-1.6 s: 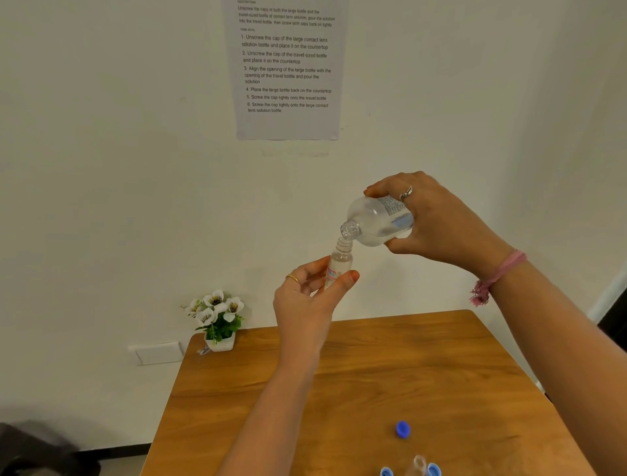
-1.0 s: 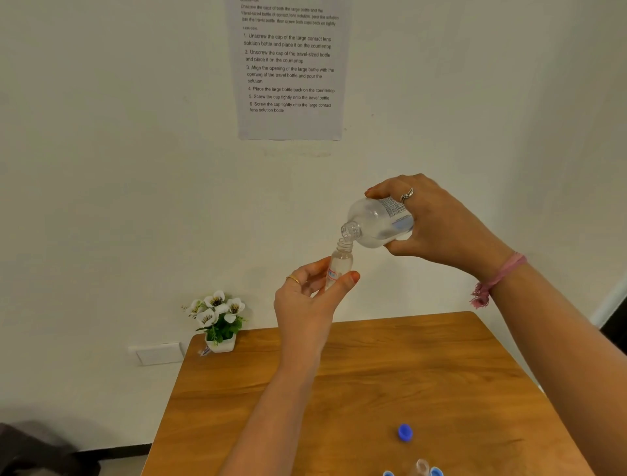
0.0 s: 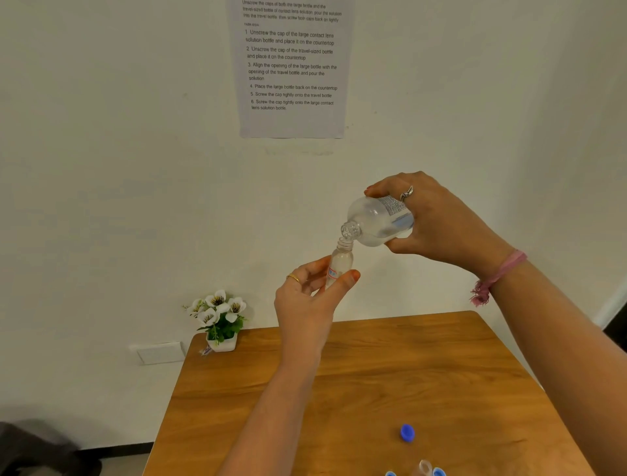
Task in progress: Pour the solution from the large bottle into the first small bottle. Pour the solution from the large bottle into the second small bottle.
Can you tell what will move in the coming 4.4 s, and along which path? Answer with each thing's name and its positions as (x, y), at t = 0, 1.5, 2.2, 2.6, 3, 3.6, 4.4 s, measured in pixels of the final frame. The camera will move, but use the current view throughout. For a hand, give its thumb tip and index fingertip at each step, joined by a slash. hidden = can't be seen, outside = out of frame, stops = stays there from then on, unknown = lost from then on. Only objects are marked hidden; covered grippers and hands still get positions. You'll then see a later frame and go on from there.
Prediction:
large clear solution bottle: (380, 220) (415, 321) (432, 389) (438, 389) (436, 390) (449, 387) (441, 313)
small clear travel bottle: (340, 263) (381, 362) (364, 469) outside outside (375, 473) (375, 473)
small clear travel bottle: (423, 468) (423, 468) (423, 468) (423, 468) (423, 468) (423, 473) (413, 317)
left hand: (355, 273)/(332, 259) (395, 372)/(376, 355) outside/(354, 466) outside/(360, 472) (424, 471)/(384, 420) outside/(409, 456) (422, 327)/(399, 311)
right hand: (384, 241)/(368, 195) (409, 340)/(417, 298) (428, 409)/(432, 367) (435, 411)/(437, 369) (434, 410)/(433, 370) (447, 408)/(446, 368) (436, 327)/(437, 287)

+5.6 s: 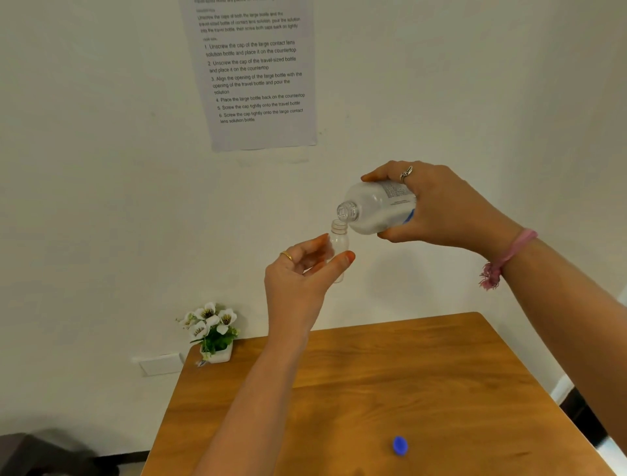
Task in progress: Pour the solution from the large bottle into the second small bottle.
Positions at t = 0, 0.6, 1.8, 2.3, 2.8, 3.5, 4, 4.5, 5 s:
large clear solution bottle: (379, 206) (374, 202) (368, 198) (367, 197) (365, 198) (362, 200) (359, 199) stops
small clear travel bottle: (338, 246) (334, 246) (332, 244) (331, 243) (330, 244) (326, 245) (324, 245) stops
left hand: (350, 254)/(329, 236) (345, 253)/(325, 235) (342, 251)/(323, 233) (342, 250)/(322, 233) (341, 252)/(321, 235) (338, 252)/(319, 235) stops
right hand: (379, 232)/(364, 181) (376, 226)/(358, 176) (372, 218)/(353, 172) (371, 217)/(351, 172) (370, 219)/(351, 173) (366, 218)/(347, 174) stops

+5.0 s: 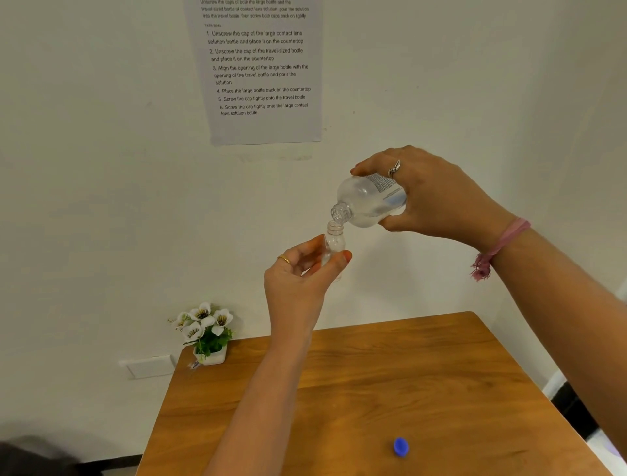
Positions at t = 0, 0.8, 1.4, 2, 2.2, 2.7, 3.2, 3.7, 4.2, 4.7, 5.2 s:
large clear solution bottle: (370, 199) (369, 201) (370, 202) (372, 203) (373, 203) (374, 204) (375, 204) (378, 207) stops
small clear travel bottle: (334, 245) (334, 246) (334, 248) (336, 249) (336, 249) (336, 250) (339, 250) (340, 254) stops
left hand: (348, 251)/(327, 233) (347, 253)/(326, 234) (348, 255)/(327, 238) (350, 254)/(329, 237) (350, 256)/(329, 237) (350, 256)/(330, 238) (353, 258)/(331, 239) (355, 259)/(335, 240) stops
right hand: (377, 218)/(357, 173) (375, 220)/(355, 174) (376, 220)/(356, 174) (378, 221)/(357, 175) (378, 221)/(358, 176) (380, 221)/(359, 177) (381, 222)/(362, 176) (382, 227)/(362, 181) stops

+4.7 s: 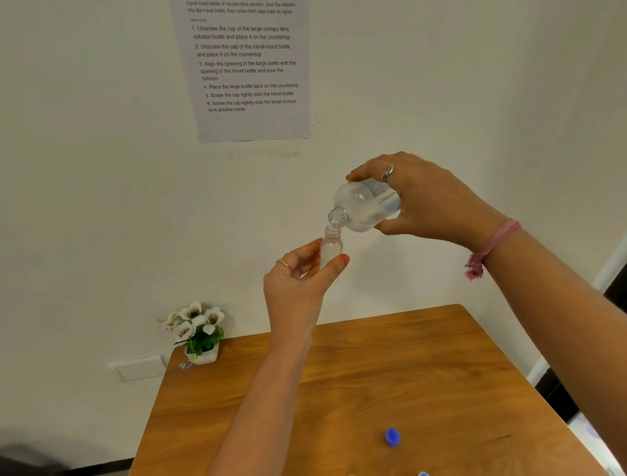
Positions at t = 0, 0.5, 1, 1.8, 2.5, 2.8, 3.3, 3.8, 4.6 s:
large clear solution bottle: (366, 204) (365, 205) (366, 208) (369, 213) (395, 249) (413, 290) (412, 364) (419, 386) (405, 383)
small clear travel bottle: (331, 250) (330, 251) (331, 252) (334, 258) (365, 279) (385, 324) (409, 423) (413, 474) outside
left hand: (346, 255)/(325, 237) (346, 256)/(325, 238) (344, 258)/(323, 239) (349, 263)/(327, 246) (377, 288)/(356, 270) (398, 330)/(378, 313) (418, 433)/(403, 415) outside/(409, 466) outside/(399, 470)
right hand: (373, 222)/(352, 178) (371, 222)/(351, 178) (371, 227)/(352, 181) (374, 231)/(355, 187) (393, 274)/(382, 228) (408, 312)/(408, 268) (412, 385)/(414, 345) (420, 407)/(420, 369) (407, 407)/(406, 367)

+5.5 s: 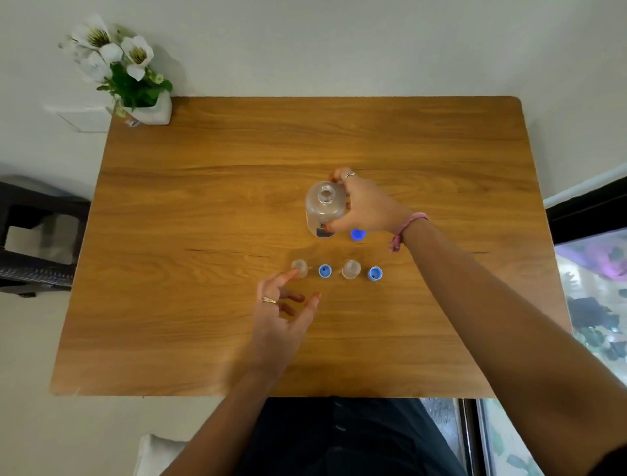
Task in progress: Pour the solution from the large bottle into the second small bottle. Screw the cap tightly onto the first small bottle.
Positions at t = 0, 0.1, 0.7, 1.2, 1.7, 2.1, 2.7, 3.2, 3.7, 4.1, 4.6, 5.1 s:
small clear travel bottle: (300, 268) (300, 268) (300, 268) (300, 268) (300, 262) (318, 201) outside hidden hidden hidden hidden hidden
small light blue cap: (324, 271) (324, 271) (324, 271) (319, 271) (321, 261) (369, 192) outside hidden hidden hidden hidden hidden
left hand: (319, 297)/(302, 269) (306, 292)/(287, 262) (300, 290)/(293, 248) (300, 279)/(300, 251) (305, 273)/(302, 250) (329, 221)/(319, 187) outside unknown
right hand: (324, 231)/(327, 184) (325, 234)/(328, 185) (329, 264)/(327, 248) (327, 274)/(324, 261) (321, 268)/(322, 266) (359, 195)/(366, 168) outside unknown

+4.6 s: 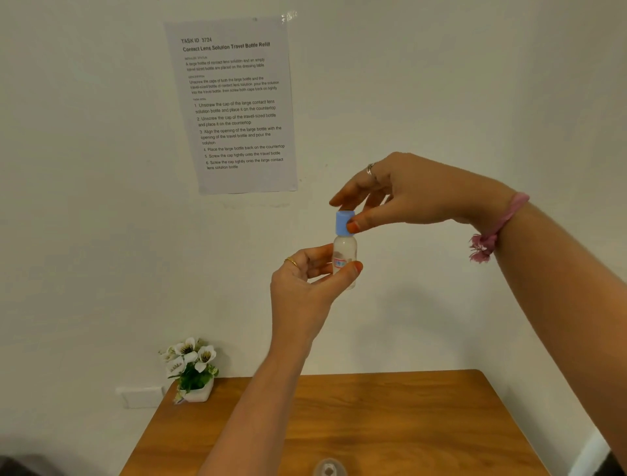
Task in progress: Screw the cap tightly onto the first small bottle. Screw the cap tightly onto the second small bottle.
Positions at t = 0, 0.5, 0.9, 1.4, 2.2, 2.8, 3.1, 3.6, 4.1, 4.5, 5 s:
small clear travel bottle: (345, 254) (340, 264) (335, 264) (330, 269) (322, 291) outside outside outside stops
small light blue cap: (344, 223) (340, 237) (335, 236) (331, 242) (321, 267) (296, 475) outside outside stops
left hand: (356, 259)/(335, 242) (350, 268)/(330, 253) (346, 269)/(326, 255) (340, 276)/(323, 261) (335, 300)/(312, 284) outside outside outside outside outside outside
right hand: (343, 226)/(330, 203) (326, 222)/(335, 221) (328, 248)/(319, 229) (329, 249)/(314, 232) (333, 264)/(330, 237) (370, 432)/(366, 424) outside/(371, 474) outside outside outside outside

